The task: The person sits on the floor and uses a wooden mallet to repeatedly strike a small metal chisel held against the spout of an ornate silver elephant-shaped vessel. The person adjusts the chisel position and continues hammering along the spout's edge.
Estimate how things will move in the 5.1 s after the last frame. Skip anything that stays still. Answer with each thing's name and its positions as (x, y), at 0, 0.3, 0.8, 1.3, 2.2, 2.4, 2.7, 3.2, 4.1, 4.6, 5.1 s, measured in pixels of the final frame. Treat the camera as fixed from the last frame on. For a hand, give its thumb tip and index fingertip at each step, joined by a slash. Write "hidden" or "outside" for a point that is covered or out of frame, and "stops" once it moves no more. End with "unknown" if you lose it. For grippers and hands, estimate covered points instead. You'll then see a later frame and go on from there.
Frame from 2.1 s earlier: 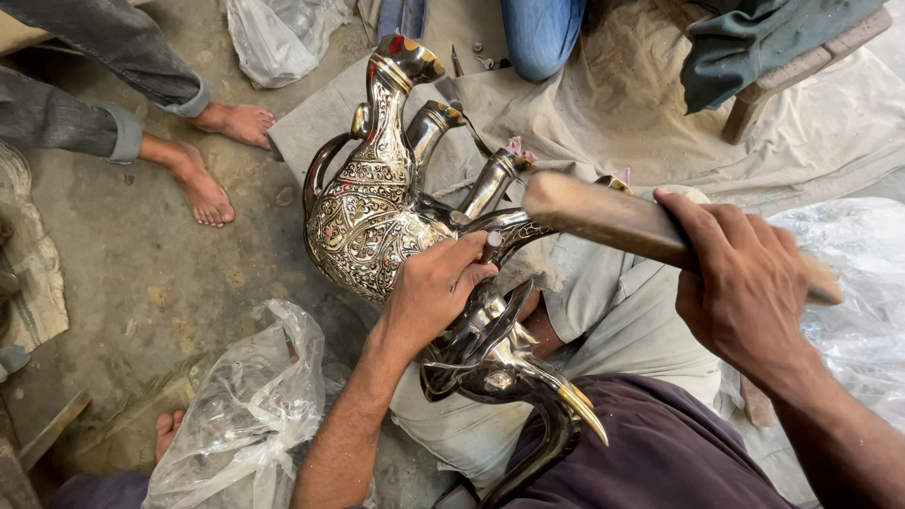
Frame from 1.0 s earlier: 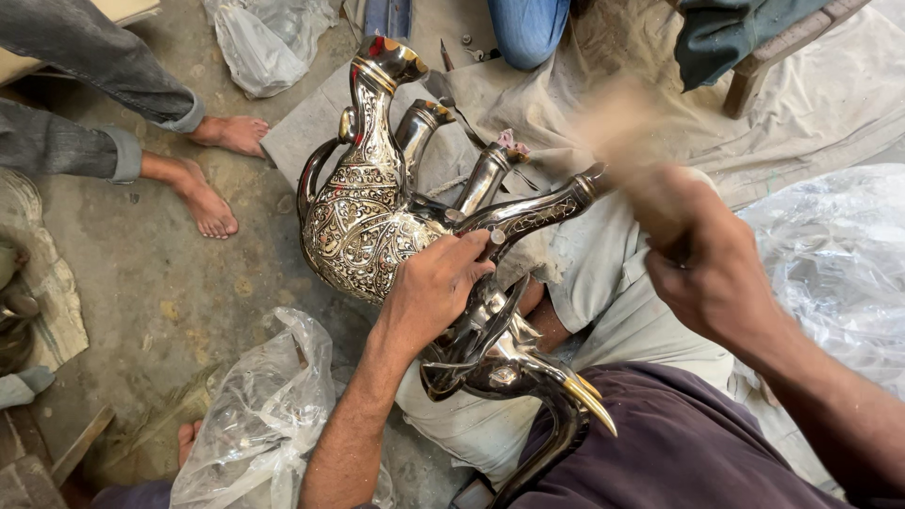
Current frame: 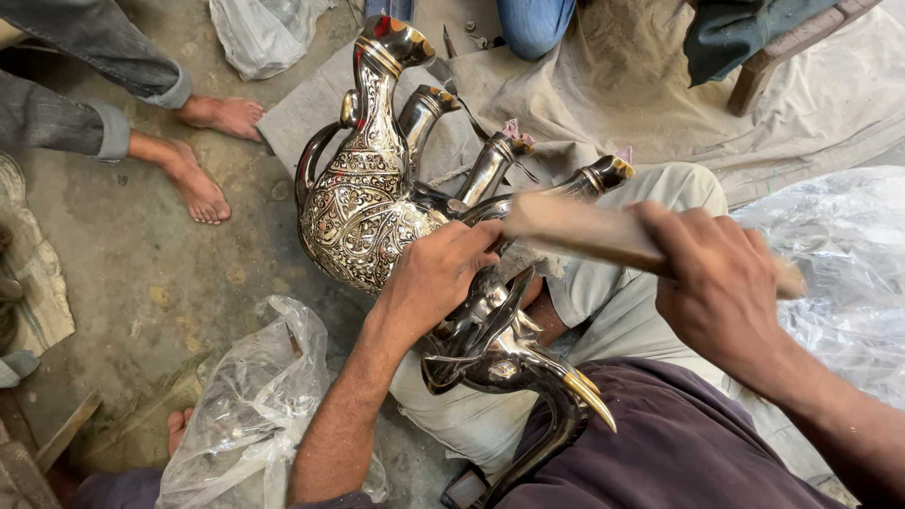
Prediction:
wooden mallet stick: (651, 245) (651, 213) (687, 235) (677, 219) (678, 215) (668, 234) (672, 238) (741, 201) (707, 261) (702, 257) (707, 267)
small metal chisel: (498, 243) (493, 231) (504, 238) (515, 240) (519, 241) (519, 242) (520, 240) (522, 233) (409, 314) (418, 348) (393, 313)
left hand: (491, 259)/(499, 224) (497, 256)/(491, 218) (507, 260)/(503, 221) (512, 259)/(513, 224) (509, 260)/(517, 225) (505, 260)/(517, 227) (505, 259)/(521, 224) (505, 252)/(519, 217) (423, 329)/(412, 294) (437, 367)/(430, 336) (425, 320)/(402, 300)
right hand: (673, 246)/(643, 205) (671, 241)/(654, 178) (697, 244)/(666, 193) (677, 240)/(683, 189) (673, 257)/(676, 203) (683, 258)/(681, 210) (690, 263)/(691, 208) (685, 249)/(714, 206) (677, 276)/(702, 246) (673, 276)/(696, 244) (676, 283)/(698, 258)

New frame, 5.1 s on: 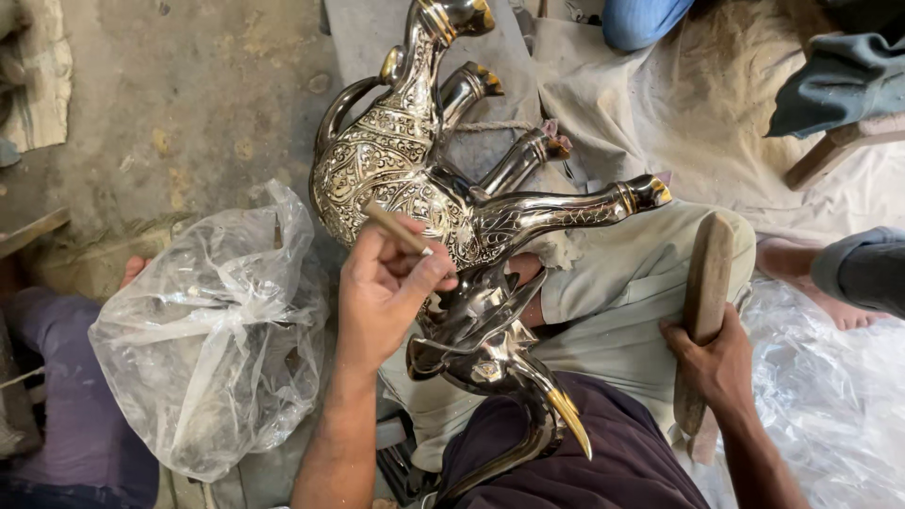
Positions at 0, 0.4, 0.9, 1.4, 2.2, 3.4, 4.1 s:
wooden mallet stick: (703, 322) (779, 248) (659, 194) (649, 158) (649, 168) (658, 200) (657, 241)
small metal chisel: (409, 239) (512, 197) (515, 213) (521, 202) (526, 203) (532, 212) (531, 222)
left hand: (438, 259)/(422, 229) (527, 226)/(517, 175) (526, 228)/(519, 189) (528, 227)/(520, 185) (531, 230)/(525, 185) (525, 239)/(534, 190) (522, 243)/(536, 202)
right hand: (668, 325)/(697, 311) (707, 294)/(763, 254) (668, 216)/(683, 188) (651, 200)/(667, 150) (635, 221)/(658, 174) (648, 263)/(679, 229) (661, 293)/(697, 260)

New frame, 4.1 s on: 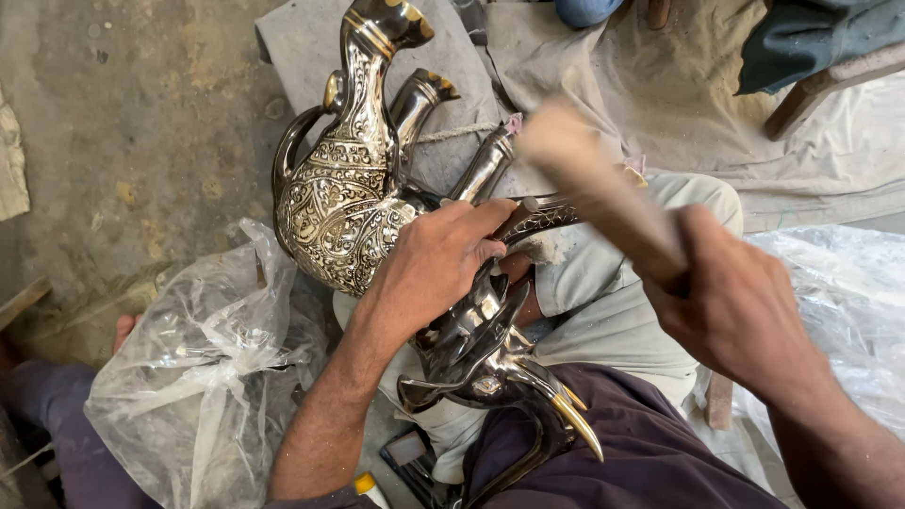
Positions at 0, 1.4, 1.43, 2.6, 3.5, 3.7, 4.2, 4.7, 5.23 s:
wooden mallet stick: (633, 223) (614, 76) (599, 95) (614, 104) (652, 119) (650, 144) (657, 160) (640, 159) (690, 175)
small metal chisel: (505, 226) (458, 223) (458, 223) (464, 219) (472, 219) (474, 224) (476, 223) (480, 220) (454, 217)
left hand: (500, 249)/(507, 206) (480, 240)/(460, 227) (481, 240)/(460, 229) (482, 243)/(463, 223) (485, 247)/(468, 212) (486, 249)/(471, 215) (485, 247)/(469, 213) (488, 254)/(476, 212) (472, 241)/(451, 208)
right hand: (646, 274)/(676, 236) (652, 138)/(591, 59) (655, 135)/(588, 69) (671, 122)/(603, 71) (684, 154)/(629, 99) (680, 167)/(660, 110) (701, 172)/(676, 119) (678, 180)/(676, 127) (693, 173)/(673, 136)

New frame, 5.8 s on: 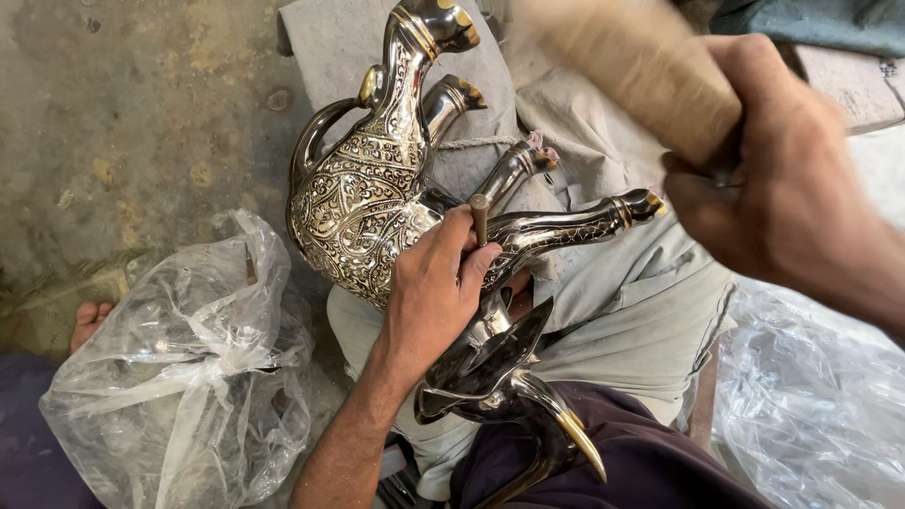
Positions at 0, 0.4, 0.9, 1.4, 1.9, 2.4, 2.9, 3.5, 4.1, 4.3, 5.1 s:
wooden mallet stick: (686, 106) (664, 160) (666, 155) (664, 135) (664, 176) (669, 152) (713, 135) (660, 192) (718, 308) (666, 322) (661, 323)
small metal chisel: (479, 225) (481, 229) (484, 225) (486, 222) (482, 230) (487, 221) (492, 217) (492, 213) (325, 365) (320, 379) (376, 297)
left hand: (497, 250)/(480, 224) (498, 248)/(477, 224) (498, 250)/(484, 220) (497, 249)/(481, 221) (485, 245)/(478, 213) (479, 241)/(479, 219) (478, 242)/(482, 213) (483, 235)/(486, 200) (355, 354)/(327, 349) (348, 371)/(319, 366) (403, 306)/(388, 290)
right hand: (678, 148)/(655, 85) (680, 165)/(664, 116) (681, 170)/(669, 108) (676, 170)/(658, 111) (693, 194)/(675, 118) (692, 203)/(674, 131) (662, 193)/(672, 140) (677, 200)/(672, 150) (676, 317)/(693, 307) (640, 331)/(662, 312) (635, 333)/(665, 317)

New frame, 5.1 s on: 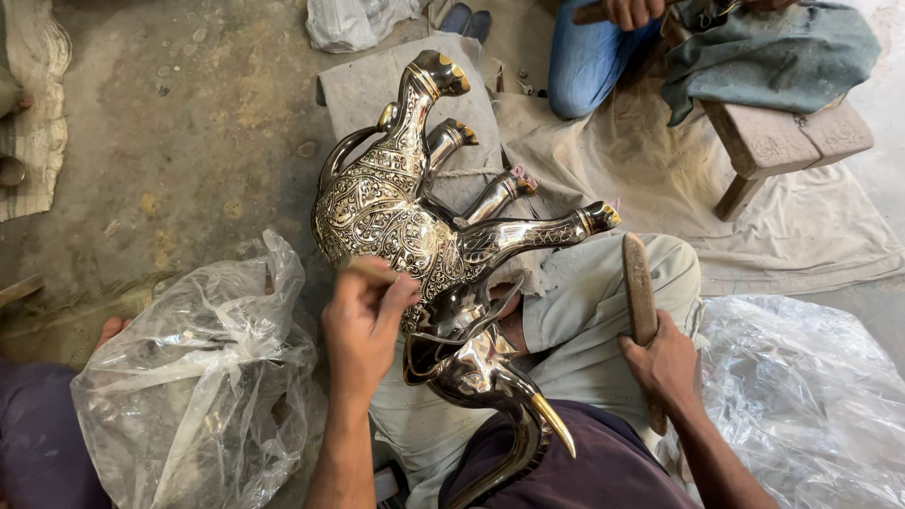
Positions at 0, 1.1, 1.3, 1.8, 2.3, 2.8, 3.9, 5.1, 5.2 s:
wooden mallet stick: (645, 328) (623, 260) (634, 269) (659, 249) (667, 237) (676, 236) (640, 288) (646, 218) (645, 230)
small metal chisel: (382, 274) (468, 214) (502, 227) (511, 224) (512, 224) (514, 229) (511, 239) (497, 224) (498, 222)
left hand: (405, 281)/(392, 269) (492, 243)/(474, 214) (507, 247)/(510, 206) (508, 250)/(508, 216) (507, 248)/(510, 214) (506, 253)/(507, 222) (505, 260)/(515, 229) (498, 246)/(495, 215) (500, 247)/(492, 219)
right hand: (622, 338)/(648, 324) (607, 285)/(629, 243) (629, 316)/(649, 249) (643, 290)/(660, 229) (648, 272)/(670, 216) (646, 278)/(672, 219) (650, 312)/(642, 246) (645, 258)/(640, 221) (649, 244)/(639, 201)

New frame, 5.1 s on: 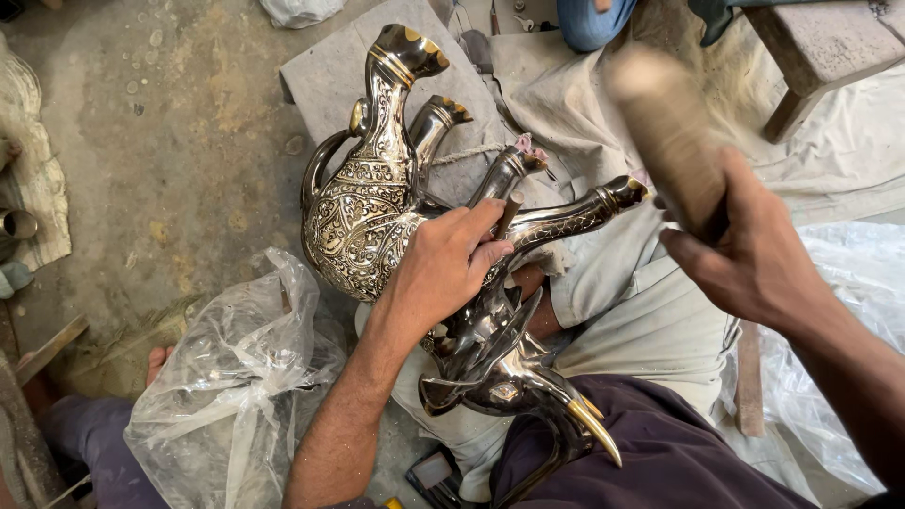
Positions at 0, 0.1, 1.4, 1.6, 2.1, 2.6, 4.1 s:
wooden mallet stick: (686, 173) (684, 190) (679, 223) (666, 224) (686, 244) (704, 218) (673, 231)
small metal chisel: (505, 221) (506, 218) (513, 226) (519, 224) (521, 231) (492, 219) (505, 233)
left hand: (510, 245)/(501, 211) (512, 245)/(499, 216) (515, 252)/(512, 213) (515, 253)/(516, 212) (517, 251)/(521, 214) (502, 245)/(493, 209) (509, 256)/(505, 219)
right hand: (688, 221)/(679, 176) (691, 208)/(673, 156) (675, 243)/(670, 186) (675, 249)/(671, 201) (692, 265)/(686, 207) (707, 252)/(707, 192) (671, 248)/(670, 202)

